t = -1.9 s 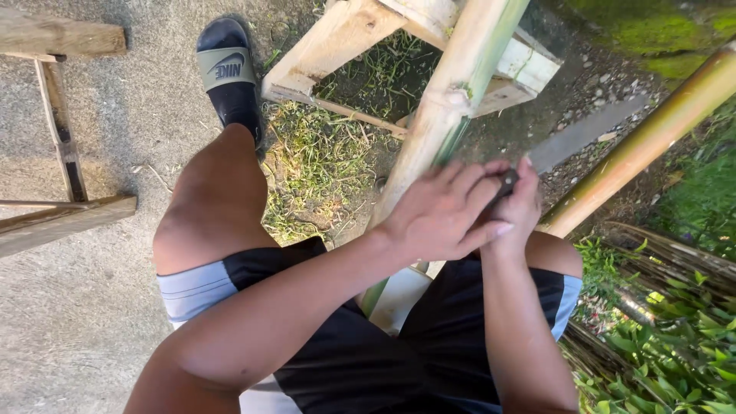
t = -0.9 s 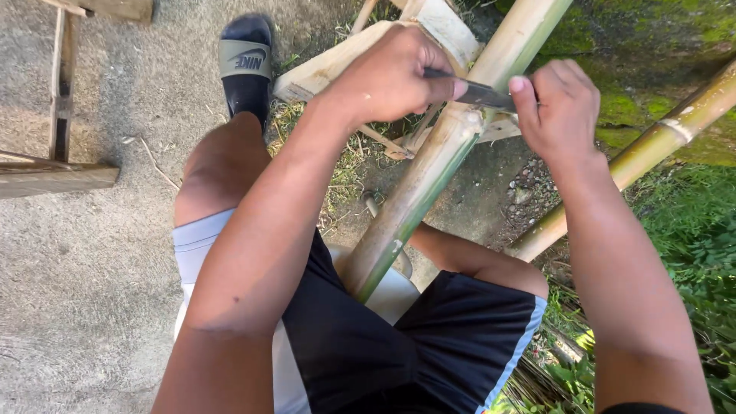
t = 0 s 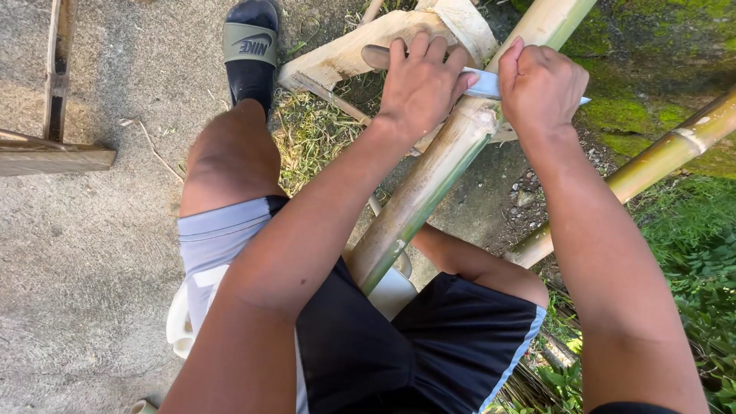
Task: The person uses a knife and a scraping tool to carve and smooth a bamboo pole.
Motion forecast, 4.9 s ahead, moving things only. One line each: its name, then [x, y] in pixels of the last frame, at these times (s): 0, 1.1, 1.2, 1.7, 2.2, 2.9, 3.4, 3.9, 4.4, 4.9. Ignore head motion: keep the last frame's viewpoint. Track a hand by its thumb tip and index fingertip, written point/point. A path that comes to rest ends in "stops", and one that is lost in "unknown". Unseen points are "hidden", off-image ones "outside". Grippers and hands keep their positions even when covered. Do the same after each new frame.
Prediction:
left hand: [473, 79]/[457, 63] [476, 82]/[463, 66] [475, 82]/[461, 65] [472, 85]/[458, 74] [483, 80]/[471, 61] [475, 86]/[460, 70] [475, 72]/[459, 63] [468, 85]/[449, 80] [469, 77]/[451, 69] [464, 88]/[443, 85]
right hand: [519, 44]/[521, 73] [519, 53]/[518, 79] [520, 55]/[516, 80] [517, 52]/[520, 80] [535, 56]/[526, 83] [523, 55]/[524, 82] [525, 46]/[525, 65] [512, 53]/[516, 76] [513, 46]/[518, 67] [505, 55]/[513, 74]

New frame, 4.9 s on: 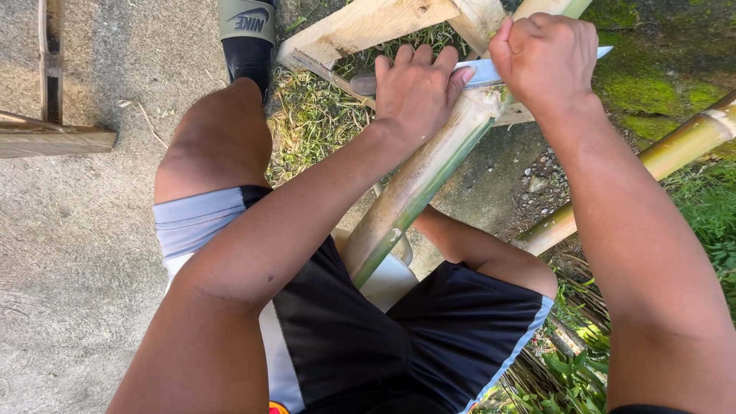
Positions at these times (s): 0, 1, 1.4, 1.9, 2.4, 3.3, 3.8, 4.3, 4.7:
large knife with dark handle: [480, 72] [478, 68] [481, 78] [497, 70] [491, 82] [491, 80] [510, 76] [512, 77] [519, 79]
left hand: [469, 72]/[447, 69] [475, 66]/[455, 54] [473, 77]/[449, 72] [494, 69]/[476, 52] [492, 83]/[475, 64] [493, 78]/[479, 60] [515, 70]/[506, 44] [521, 69]/[517, 40] [528, 70]/[533, 33]
right hand: [517, 35]/[525, 56] [528, 40]/[526, 60] [520, 37]/[527, 59] [553, 37]/[551, 64] [542, 54]/[538, 85] [542, 50]/[536, 78] [568, 57]/[543, 90] [564, 68]/[539, 94] [575, 67]/[545, 98]

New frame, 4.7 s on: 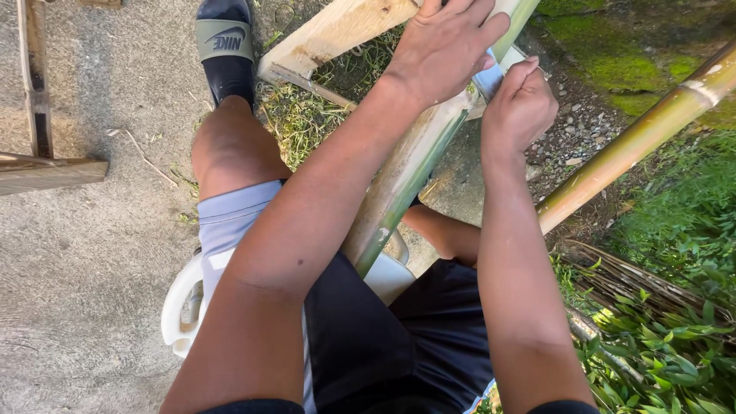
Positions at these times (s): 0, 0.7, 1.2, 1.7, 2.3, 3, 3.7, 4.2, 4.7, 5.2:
large knife with dark handle: [484, 71] [482, 73] [476, 74] [465, 60] [470, 55] [451, 56] [436, 63] [413, 64] [329, 14] [432, 30]
left hand: [491, 62]/[490, 27] [486, 63]/[485, 32] [469, 66]/[473, 29] [471, 58]/[462, 31] [476, 51]/[465, 27] [459, 49]/[456, 16] [431, 55]/[412, 42] [402, 58]/[383, 50] outside [415, 29]/[407, 52]
right hand: [533, 55]/[510, 86] [531, 53]/[508, 84] [523, 59]/[502, 96] [515, 42]/[502, 66] [524, 31]/[511, 62] [500, 25]/[494, 60] [481, 33]/[500, 57] [450, 25]/[471, 51] [313, 124]/[312, 124] [235, 105]/[240, 118]

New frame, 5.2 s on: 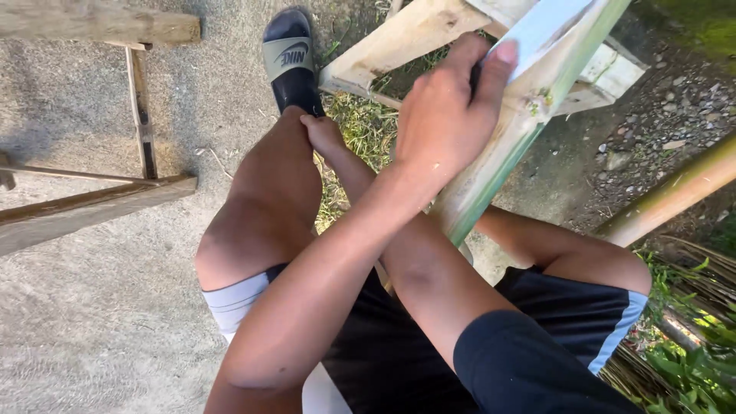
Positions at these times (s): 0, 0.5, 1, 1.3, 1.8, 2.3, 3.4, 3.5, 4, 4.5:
large knife with dark handle: [523, 40] [506, 16] [653, 173] [614, 219] [602, 223] [605, 229] [622, 216] [618, 223] [590, 239] [574, 239]
partly scraped green bamboo pole: [509, 132] [509, 132] [529, 147] [521, 143] [520, 155] [517, 145] stops
left hand: [501, 45]/[488, 66] [501, 34]/[493, 50] [586, 136]/[559, 88] [535, 92]/[517, 78] [534, 106]/[507, 87] [574, 157]/[501, 85] [572, 139]/[506, 79] [570, 138]/[507, 76] [562, 138]/[506, 73] [557, 133]/[503, 75]
right hand: [299, 115]/[303, 125] [495, 222]/[493, 218] [593, 229]/[598, 217] [608, 263]/[598, 252] [602, 267]/[609, 243] [608, 270]/[609, 248] [627, 259]/[616, 244] [624, 262]/[613, 257] [598, 270]/[564, 261] [574, 267]/[545, 257]

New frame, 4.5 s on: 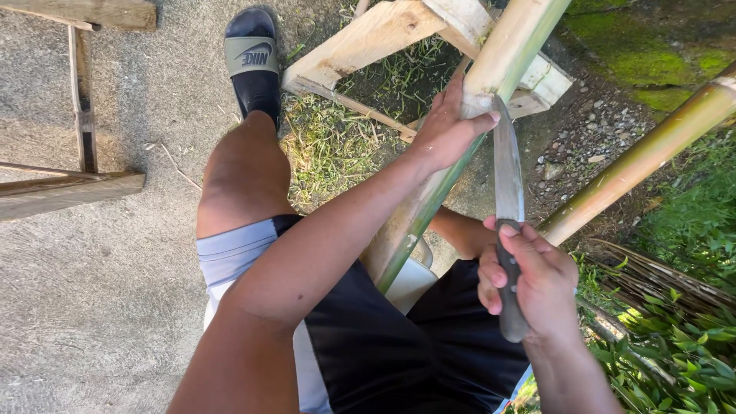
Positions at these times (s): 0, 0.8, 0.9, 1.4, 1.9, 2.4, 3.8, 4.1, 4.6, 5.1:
large knife with dark handle: [509, 207] [478, 197] [478, 196] [487, 203] [481, 195] [487, 201] [492, 202] [488, 199] [488, 201] [509, 209]
right hand: [510, 231]/[487, 225] [465, 222]/[451, 219] [466, 221]/[452, 217] [480, 229]/[463, 223] [468, 223]/[454, 218] [476, 227]/[464, 222] [483, 227]/[468, 222] [480, 223]/[465, 221] [478, 228]/[464, 223] [513, 234]/[491, 230]

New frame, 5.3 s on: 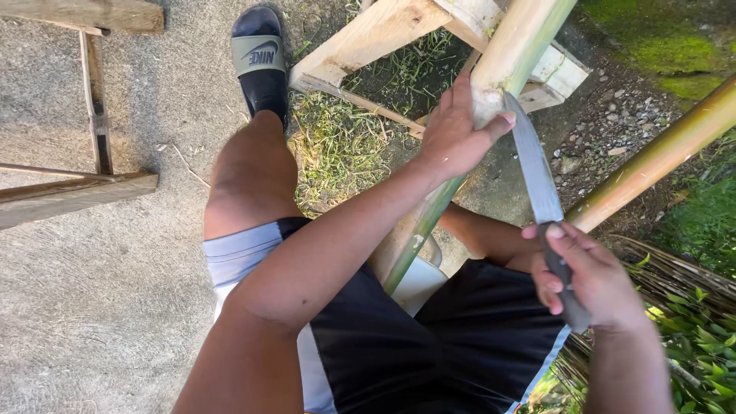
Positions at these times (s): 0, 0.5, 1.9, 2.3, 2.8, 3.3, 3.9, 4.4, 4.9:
large knife with dark handle: [545, 206] [586, 172] [567, 160] [581, 175] [585, 179] [548, 192] [524, 197] [559, 190] [521, 186]
left hand: [512, 120]/[460, 69] [522, 116]/[455, 69] [509, 105]/[455, 77] [519, 120]/[456, 72] [519, 117]/[456, 72] [512, 120]/[457, 75] [507, 120]/[459, 75] [514, 119]/[459, 71] [503, 107]/[461, 72]
right hand: [555, 229]/[526, 231] [588, 198]/[594, 210] [567, 187]/[586, 203] [581, 199]/[586, 197] [587, 204]/[605, 221] [541, 210]/[542, 238] [520, 219]/[511, 240] [553, 208]/[557, 237] [517, 209]/[508, 229]

